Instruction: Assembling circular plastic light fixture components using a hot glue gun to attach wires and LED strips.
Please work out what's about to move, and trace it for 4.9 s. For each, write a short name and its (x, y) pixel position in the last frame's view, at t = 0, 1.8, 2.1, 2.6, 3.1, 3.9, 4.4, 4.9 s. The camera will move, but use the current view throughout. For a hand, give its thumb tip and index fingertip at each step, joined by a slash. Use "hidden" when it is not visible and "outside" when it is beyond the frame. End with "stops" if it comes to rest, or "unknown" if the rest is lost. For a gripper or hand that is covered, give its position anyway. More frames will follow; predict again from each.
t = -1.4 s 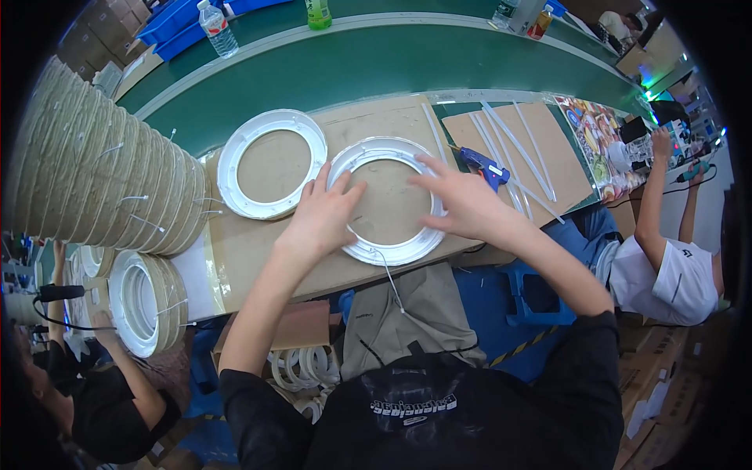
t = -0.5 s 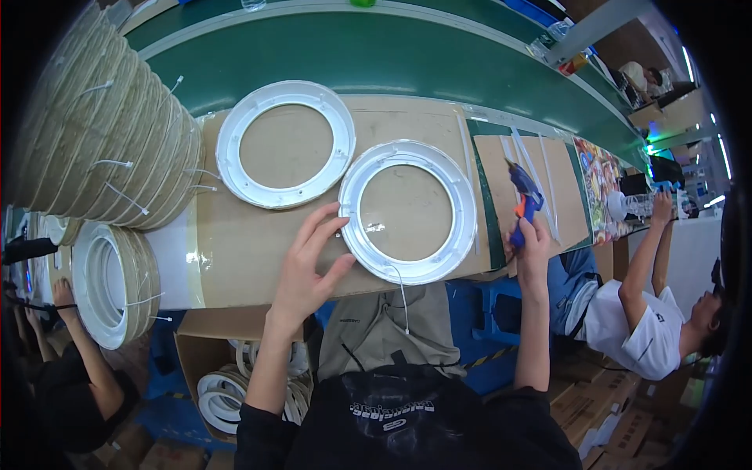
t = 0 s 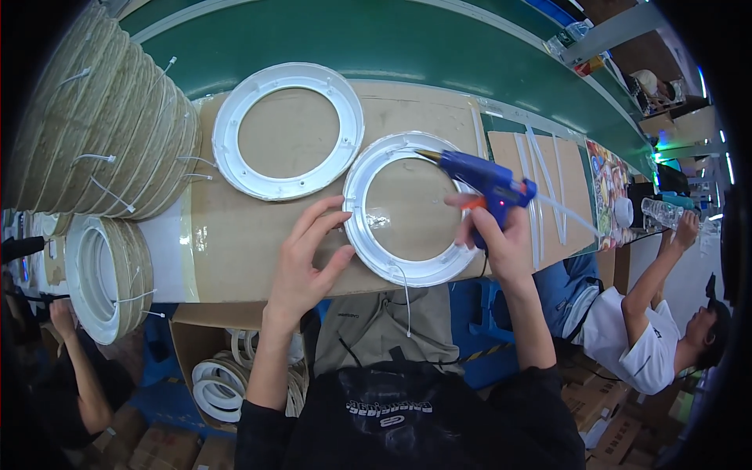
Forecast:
blue hot glue gun: (484, 179) (445, 169) (445, 170) (446, 197) (420, 208) (422, 209) (439, 214) (450, 251)
right hand: (478, 207)/(466, 185) (446, 189)/(444, 188) (447, 189)/(445, 191) (452, 219)/(441, 218) (430, 222)/(425, 241) (434, 222)/(432, 245) (453, 227)/(438, 232) (467, 262)/(452, 235)

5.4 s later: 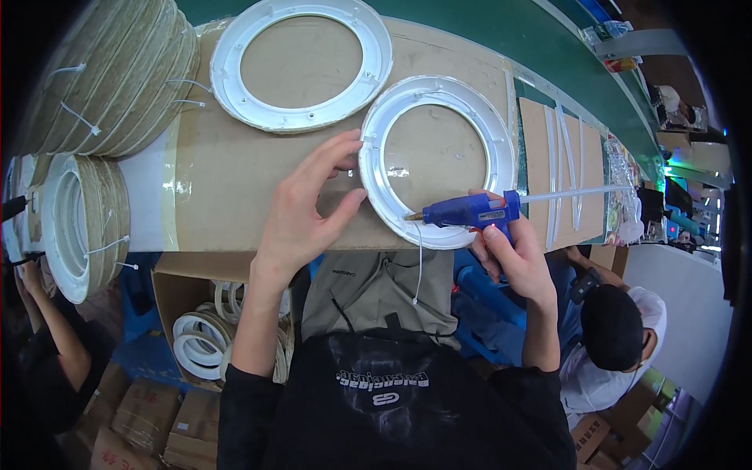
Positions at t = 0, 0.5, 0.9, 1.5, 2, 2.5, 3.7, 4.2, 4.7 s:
blue hot glue gun: (472, 211) (475, 208) (504, 219) (520, 245) (520, 245) (521, 249) (542, 200) stops
right hand: (488, 226)/(471, 196) (490, 224)/(474, 193) (512, 238)/(506, 204) (523, 263)/(525, 230) (524, 263)/(525, 230) (523, 266)/(525, 233) (547, 216)/(535, 222) (548, 216)/(538, 220) (546, 219)/(540, 214)

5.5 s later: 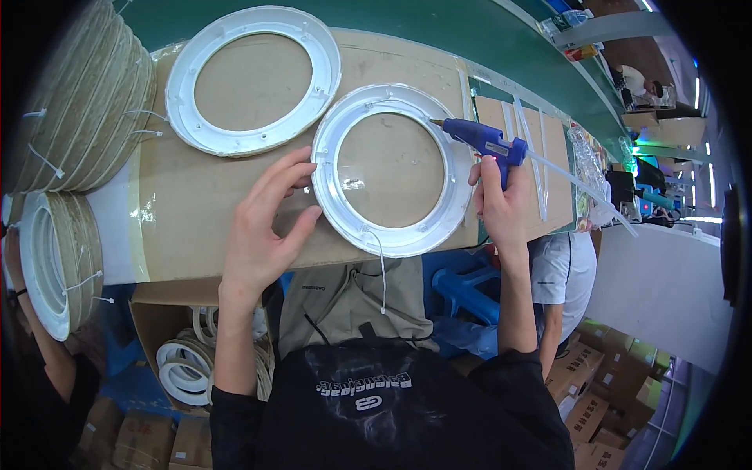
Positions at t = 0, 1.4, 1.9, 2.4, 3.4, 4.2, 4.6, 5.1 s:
white plastic ring housing: (392, 170) hidden (391, 169) (400, 170) (138, 319) (37, 258) (33, 263) (23, 271)
blue hot glue gun: (485, 140) (485, 135) (483, 135) (525, 166) (516, 168) (511, 170) (506, 170) (522, 176)
right hand: (487, 157)/(477, 158) (487, 151)/(481, 159) (487, 151)/(480, 163) (525, 181)/(504, 177) (507, 182)/(492, 171) (502, 181)/(490, 172) (498, 182)/(487, 173) (511, 188)/(493, 181)

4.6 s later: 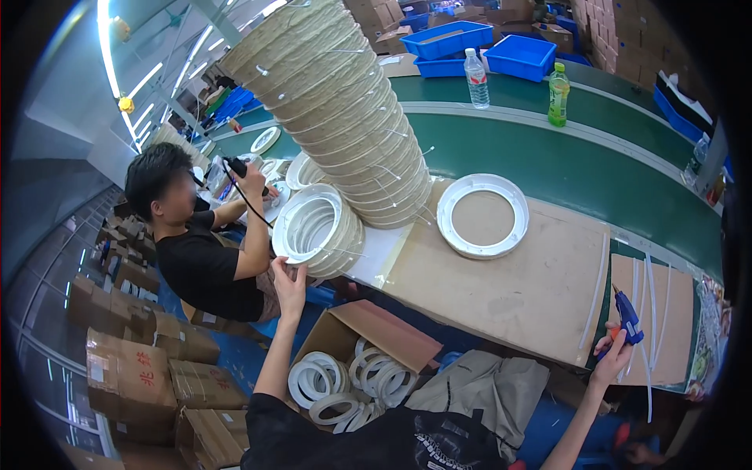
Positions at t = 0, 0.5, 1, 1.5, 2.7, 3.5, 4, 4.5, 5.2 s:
white plastic ring housing: (483, 216) (483, 216) (505, 220) (540, 280) (522, 283) (522, 284) (507, 271) (504, 268) (525, 283)
blue hot glue gun: (629, 317) (626, 312) (626, 319) (626, 320) (626, 316) (610, 287) stops
left hand: (304, 265)/(289, 257) (357, 295)/(344, 267) (480, 267)/(486, 255) (485, 279)/(486, 243) (482, 253)/(494, 235) (512, 241)/(526, 228) (487, 210)/(495, 204) (475, 197)/(481, 196) (471, 199)/(478, 190)
right hand: (624, 332)/(620, 325) (623, 327)/(613, 322) (624, 333)/(617, 327) (623, 334)/(614, 328) (624, 329)/(616, 324) (614, 290)/(602, 306) (647, 389)/(643, 382) (562, 372)/(556, 377) (625, 432)/(614, 437)

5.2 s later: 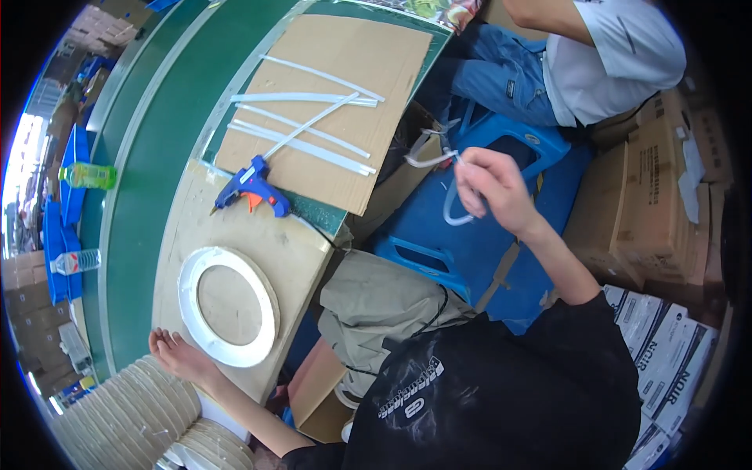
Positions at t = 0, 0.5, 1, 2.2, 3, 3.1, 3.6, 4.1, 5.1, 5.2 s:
curved LED strip with wires: (450, 176) (337, 343) (229, 341) (196, 278) (201, 270) stops
left hand: (160, 338)/(154, 325) (333, 360)/(316, 344) (215, 376)/(226, 371) (199, 322)/(193, 308) (213, 322)/(207, 313) (214, 323)/(206, 313) (234, 347)/(220, 331) (244, 349)/(232, 339) (254, 343)/(213, 302) (255, 342)/(216, 300)
right hand: (463, 165)/(463, 184) (355, 370)/(373, 371) (338, 345)/(341, 338) (213, 252)/(216, 250) (219, 246)/(219, 243) (219, 246)/(219, 244) (220, 242)/(220, 240) (220, 243)/(220, 241) (226, 244)/(216, 240) (226, 241)/(216, 237)

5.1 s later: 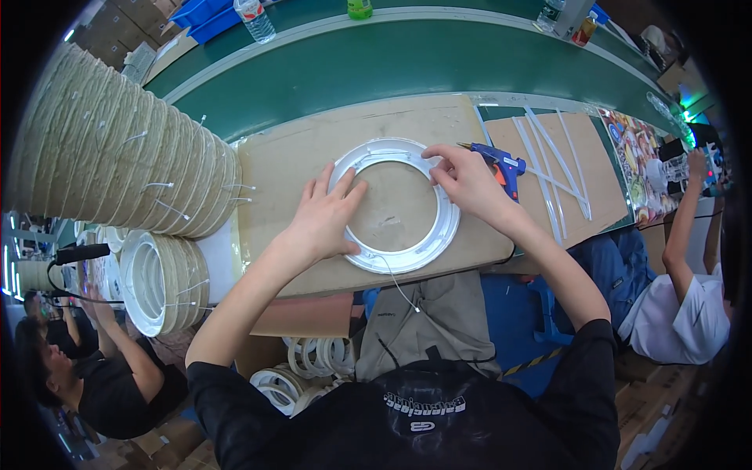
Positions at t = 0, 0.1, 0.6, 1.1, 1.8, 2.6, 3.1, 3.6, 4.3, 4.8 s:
right hand: (437, 169)/(428, 156) (438, 167)/(429, 155) (436, 158)/(429, 149) (431, 163)/(427, 155) (423, 225)/(429, 212) (438, 232)/(451, 221) (441, 230)/(457, 220) (450, 247)/(450, 230) (439, 214)/(414, 160) (442, 227)/(415, 172)

